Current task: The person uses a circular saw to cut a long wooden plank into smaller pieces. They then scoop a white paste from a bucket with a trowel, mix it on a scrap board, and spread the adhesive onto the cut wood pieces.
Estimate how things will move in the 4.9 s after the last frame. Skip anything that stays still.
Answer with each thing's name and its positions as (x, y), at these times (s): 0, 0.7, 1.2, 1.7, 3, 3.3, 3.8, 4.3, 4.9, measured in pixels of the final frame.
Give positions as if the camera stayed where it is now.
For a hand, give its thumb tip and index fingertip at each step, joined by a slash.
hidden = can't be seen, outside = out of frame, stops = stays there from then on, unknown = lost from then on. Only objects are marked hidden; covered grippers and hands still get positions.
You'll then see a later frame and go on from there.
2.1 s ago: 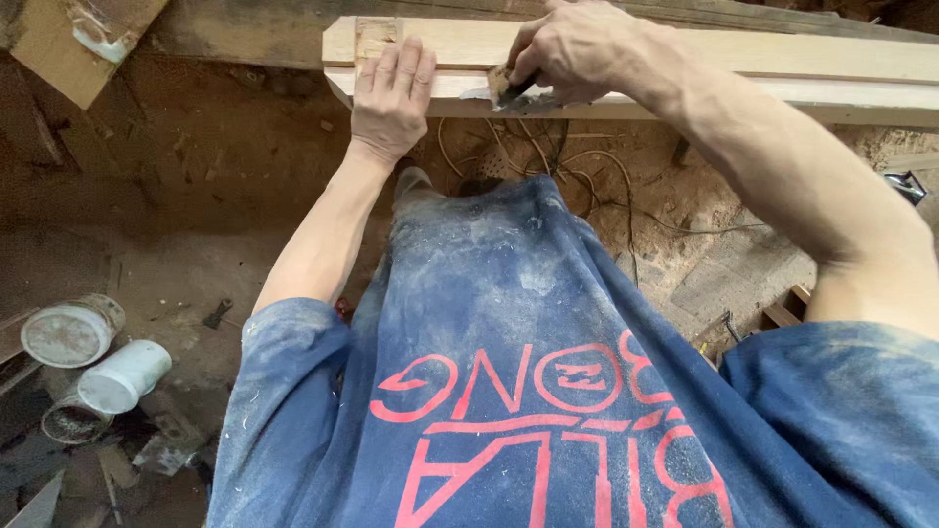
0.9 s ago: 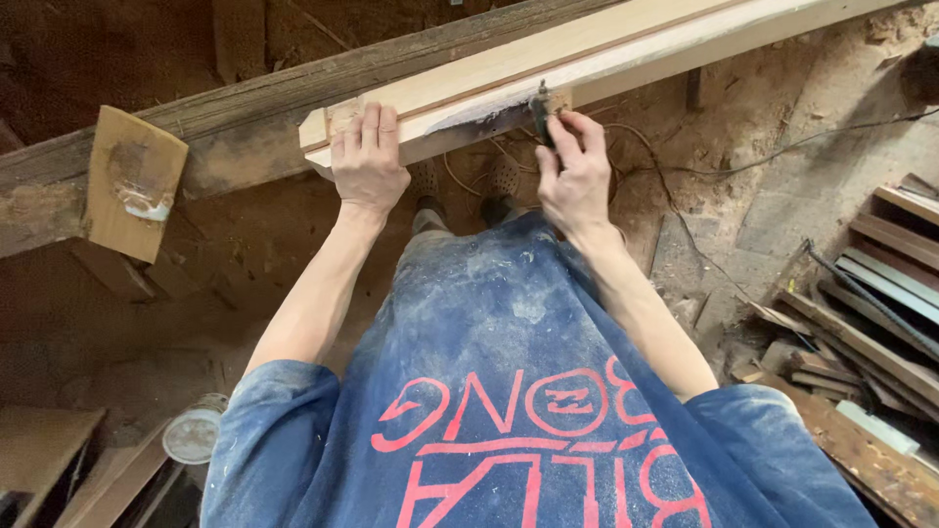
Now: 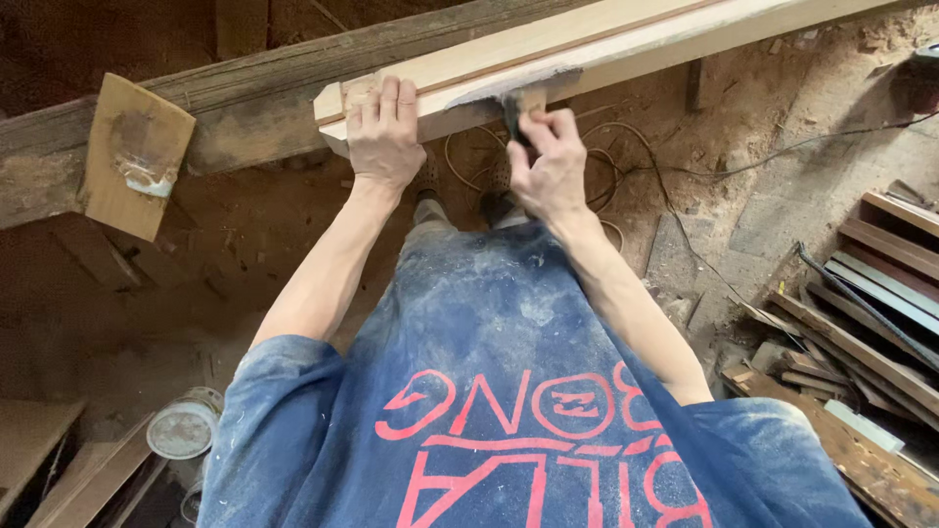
long grooved wooden plank: (616, 44) (628, 34) (614, 30) (579, 33) (650, 11) (641, 16) (643, 9) (650, 10) (671, 30)
putty knife: (524, 117) (508, 142) (604, 70) (609, 65) (511, 94) (467, 106) (481, 75) (605, 53) (501, 94)
left hand: (399, 119)/(402, 78) (402, 110)/(401, 71) (397, 112)/(399, 70) (391, 105)/(398, 66) (396, 111)/(397, 68) (398, 106)/(396, 58) (389, 101)/(397, 62) (384, 93)/(395, 64) (405, 123)/(407, 90)
right hand: (519, 150)/(525, 128) (507, 165)/(513, 140) (587, 111)/(596, 81) (591, 100)/(606, 73) (494, 139)/(504, 111) (490, 151)/(464, 120) (498, 113)/(487, 94) (628, 81)/(607, 71) (542, 97)/(506, 89)

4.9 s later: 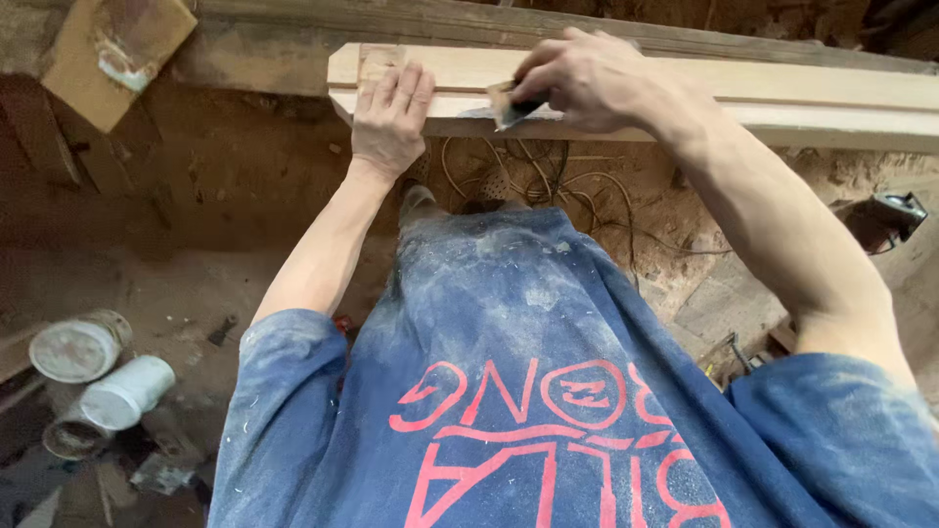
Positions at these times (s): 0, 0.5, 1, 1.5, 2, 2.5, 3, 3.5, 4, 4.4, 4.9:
long grooved wooden plank: (682, 97) (685, 92) (666, 102) (655, 98) (656, 91) (629, 83) (632, 83) (637, 75) (665, 76) (662, 78) (651, 70)
putty knife: (515, 103) (500, 105) (574, 107) (616, 107) (696, 100) (640, 112) (641, 104) (592, 110) (537, 135) (516, 121) (456, 117)
left hand: (414, 101)/(426, 69) (416, 99)/(426, 69) (403, 103)/(425, 70) (402, 103)/(423, 72) (401, 96)/(424, 59) (401, 86)/(424, 48) (400, 80)/(423, 43) (402, 79)/(422, 48) (401, 85)/(420, 51) (403, 85)/(420, 49) (410, 90)/(421, 43)
right hand: (552, 118)/(520, 99) (545, 109)/(507, 107) (613, 107)/(576, 105) (668, 97)/(618, 99) (728, 126)/(701, 101) (616, 143)/(641, 110) (621, 138)/(642, 107) (578, 146)/(595, 119) (529, 157)/(546, 129) (500, 147)/(516, 123) (450, 144)/(467, 119)

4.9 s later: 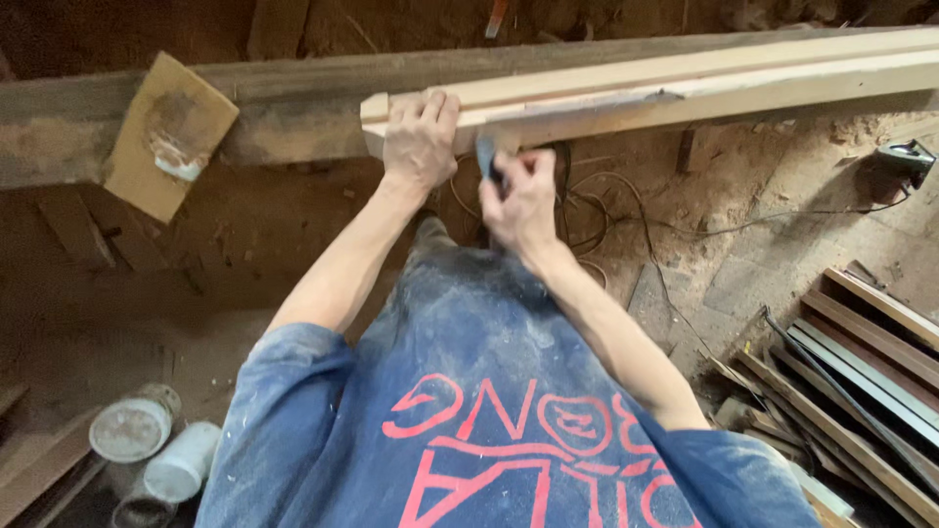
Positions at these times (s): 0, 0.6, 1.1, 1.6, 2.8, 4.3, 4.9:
long grooved wooden plank: (668, 88) (651, 96) (630, 95) (668, 83) (693, 95) (663, 110) (668, 117)
putty knife: (493, 158) (567, 161) (699, 127) (653, 145) (711, 121) (749, 116) (543, 147)
left hand: (443, 140)/(450, 98) (438, 137)/(451, 99) (439, 132)/(451, 101) (439, 125)/(452, 94) (430, 140)/(441, 116) (420, 163)/(442, 136) (441, 154)/(454, 129)
right hand: (491, 184)/(504, 158) (548, 186)/(565, 166) (679, 145)/(701, 123) (649, 170)/(664, 140) (727, 155)/(717, 126) (785, 120)/(745, 115) (578, 134)/(537, 152)

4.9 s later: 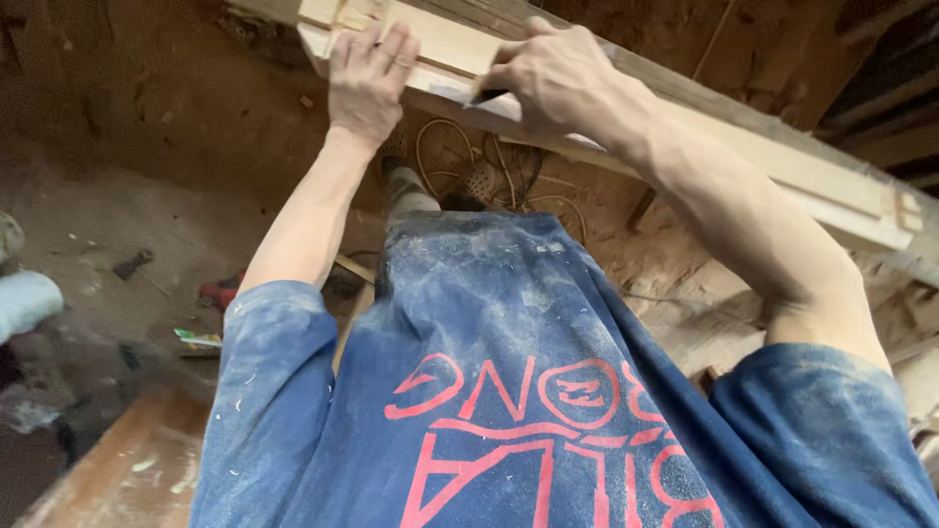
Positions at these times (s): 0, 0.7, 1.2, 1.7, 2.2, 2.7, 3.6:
long grooved wooden plank: (624, 129) (579, 100) (589, 107) (620, 114) (658, 119) (664, 104) (647, 113)
putty knife: (489, 92) (502, 105) (560, 126) (638, 134) (685, 163) (721, 142) (646, 167)
left hand: (388, 62)/(411, 38) (386, 60)/(409, 38) (372, 63)/(400, 36) (370, 60)/(403, 31) (383, 34)/outside (402, 34)/outside (444, 32)/(447, 14)
right hand: (527, 95)/(481, 96) (527, 93)/(538, 95) (597, 116)/(577, 122) (667, 133)/(643, 131) (669, 193)/(696, 161) (695, 149)/(735, 137) (628, 190)/(657, 169)

